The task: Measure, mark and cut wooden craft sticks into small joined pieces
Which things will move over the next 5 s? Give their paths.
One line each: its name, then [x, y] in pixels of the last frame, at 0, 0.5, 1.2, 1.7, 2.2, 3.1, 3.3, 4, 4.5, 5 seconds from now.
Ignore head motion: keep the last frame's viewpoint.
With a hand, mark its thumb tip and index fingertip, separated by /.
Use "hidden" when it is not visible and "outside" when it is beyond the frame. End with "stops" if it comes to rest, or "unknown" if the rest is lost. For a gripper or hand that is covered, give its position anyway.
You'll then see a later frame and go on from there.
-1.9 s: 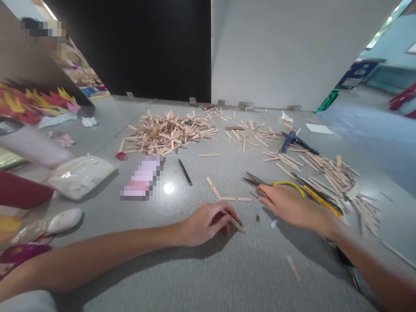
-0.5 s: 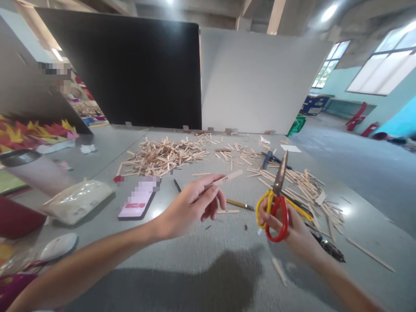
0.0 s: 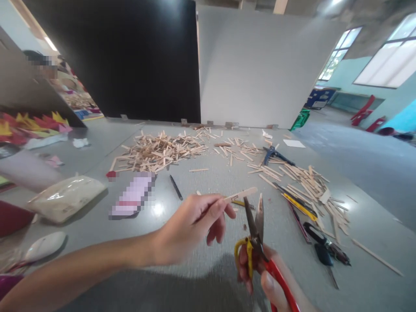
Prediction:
red and yellow handled scissors: [257, 246] [256, 260] [256, 260] [255, 258] [261, 253] [255, 258] [254, 257] [255, 263] stops
marked wooden craft stick: [239, 195] [252, 230] [249, 233] [249, 232] [251, 217] [250, 234] [250, 234] [249, 239] [247, 237] [247, 235]
left hand: [234, 200]/[231, 223] [246, 229]/[239, 269] [243, 231]/[236, 268] [242, 230]/[236, 268] [241, 219]/[234, 255] [242, 233]/[235, 268] [242, 233]/[235, 268] [242, 245]/[231, 277] [242, 242]/[227, 272] [244, 237]/[226, 262]
right hand: [267, 281]/[237, 265] [256, 292]/[233, 254] [257, 292]/[234, 251] [253, 289]/[230, 255] [261, 274]/[238, 245] [248, 291]/[225, 250] [246, 293]/[223, 255] [249, 284]/[231, 280] [246, 278]/[244, 291] [248, 276]/[245, 285]

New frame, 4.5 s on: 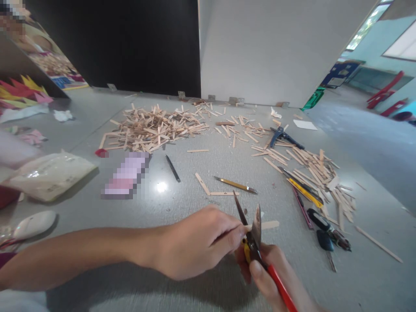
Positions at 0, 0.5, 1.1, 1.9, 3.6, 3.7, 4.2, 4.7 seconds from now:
marked wooden craft stick: [251, 227] [250, 225] [250, 225] [257, 208] [253, 221] [251, 220] [249, 218] [245, 181]
left hand: [245, 232]/[226, 264] [247, 227]/[226, 252] [242, 227]/[225, 252] [249, 209]/[223, 240] [247, 222]/[228, 249] [246, 222]/[228, 248] [246, 218]/[228, 246] [232, 189]/[214, 224]

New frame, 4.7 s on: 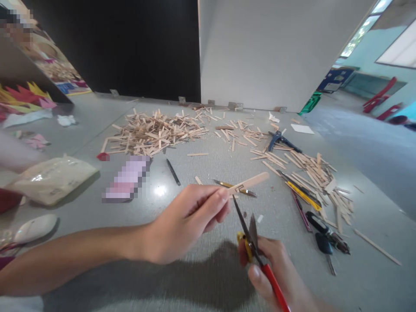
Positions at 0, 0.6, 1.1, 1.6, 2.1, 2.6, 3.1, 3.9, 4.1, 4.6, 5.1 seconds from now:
red and yellow handled scissors: [256, 245] [257, 245] [258, 246] [258, 243] [254, 236] [254, 237] [254, 237] [259, 243] [258, 243] [259, 241] [256, 238]
marked wooden craft stick: [243, 185] [244, 192] [245, 192] [240, 188] [225, 178] [226, 169] [230, 172] [241, 190] [241, 191] [240, 187] [232, 186]
left hand: [231, 192]/[213, 227] [231, 196]/[213, 231] [231, 196]/[214, 231] [227, 195]/[215, 223] [215, 183]/[206, 204] [222, 174]/[223, 200] [224, 175]/[230, 198] [235, 191]/[221, 227] [235, 191]/[221, 227] [233, 190]/[223, 221] [225, 191]/[221, 214]

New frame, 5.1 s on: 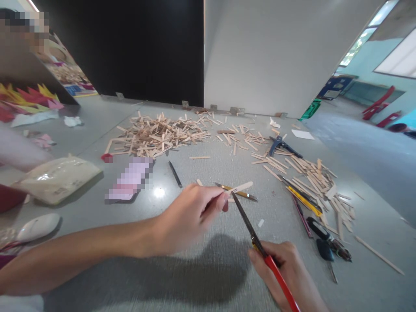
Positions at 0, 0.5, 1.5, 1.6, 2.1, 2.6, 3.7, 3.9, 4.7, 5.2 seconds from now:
marked wooden craft stick: [235, 190] [231, 191] [241, 189] [241, 189] [235, 190] [229, 189] [237, 189] [237, 189] [228, 191] [230, 180]
left hand: [228, 194]/[223, 217] [225, 201]/[214, 223] [237, 195]/[230, 224] [236, 195]/[230, 224] [233, 197]/[230, 220] [229, 196]/[229, 217] [233, 195]/[223, 223] [233, 195]/[223, 223] [213, 202]/[209, 216] [222, 188]/[219, 210]
right hand: [247, 246]/[271, 273] [247, 242]/[258, 266] [247, 245]/[264, 272] [247, 245]/[265, 272] [245, 242]/[260, 270] [245, 237]/[260, 263] [249, 250]/[274, 272] [249, 249]/[274, 271] [246, 243]/[270, 270] [245, 245]/[271, 267]

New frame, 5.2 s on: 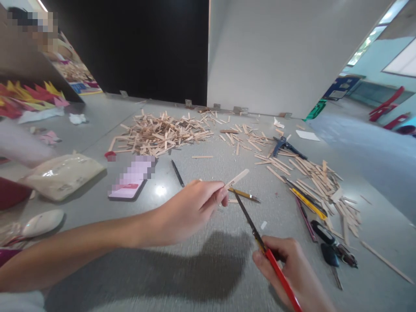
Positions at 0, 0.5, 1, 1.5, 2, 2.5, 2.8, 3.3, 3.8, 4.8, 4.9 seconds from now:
marked wooden craft stick: [233, 180] [229, 172] [229, 170] [240, 186] [242, 190] [241, 189] [239, 191] [235, 185] [240, 188] stops
left hand: [225, 189]/[221, 211] [229, 179]/[231, 200] [228, 179]/[231, 201] [241, 197]/[231, 223] [241, 200]/[231, 227] [238, 200]/[229, 225] [232, 201]/[226, 224] [227, 196]/[223, 214] [237, 197]/[226, 223] stops
right hand: [247, 247]/[273, 271] [245, 249]/[268, 271] [249, 246]/[267, 266] [248, 258]/[267, 280] [247, 254]/[274, 280] [252, 250]/[277, 276] [251, 249]/[278, 273] [251, 246]/[278, 273] [247, 252]/[274, 275] stops

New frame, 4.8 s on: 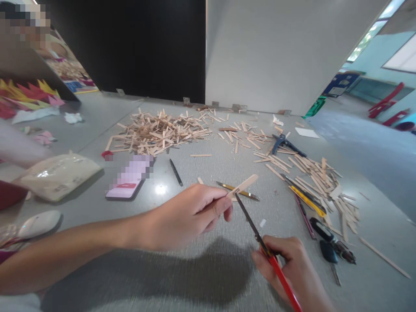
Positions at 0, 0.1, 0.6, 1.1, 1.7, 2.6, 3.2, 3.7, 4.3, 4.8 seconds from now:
marked wooden craft stick: [239, 188] [239, 188] [237, 189] [229, 189] [236, 182] [238, 188] [238, 188] [235, 189] [234, 182] [246, 200]
left hand: [235, 199]/[224, 225] [235, 198]/[225, 225] [233, 198]/[224, 224] [219, 197]/[213, 217] [235, 193]/[229, 218] [236, 197]/[225, 224] [235, 198]/[224, 224] [226, 198]/[222, 218] [233, 196]/[232, 213] [251, 212]/[234, 239]
right hand: [248, 249]/[274, 273] [248, 249]/[274, 273] [248, 247]/[276, 275] [241, 244]/[272, 271] [260, 264]/[266, 280] [247, 253]/[276, 273] [247, 250]/[276, 272] [244, 248]/[273, 273] [265, 247]/[262, 272] [261, 269]/[261, 280]

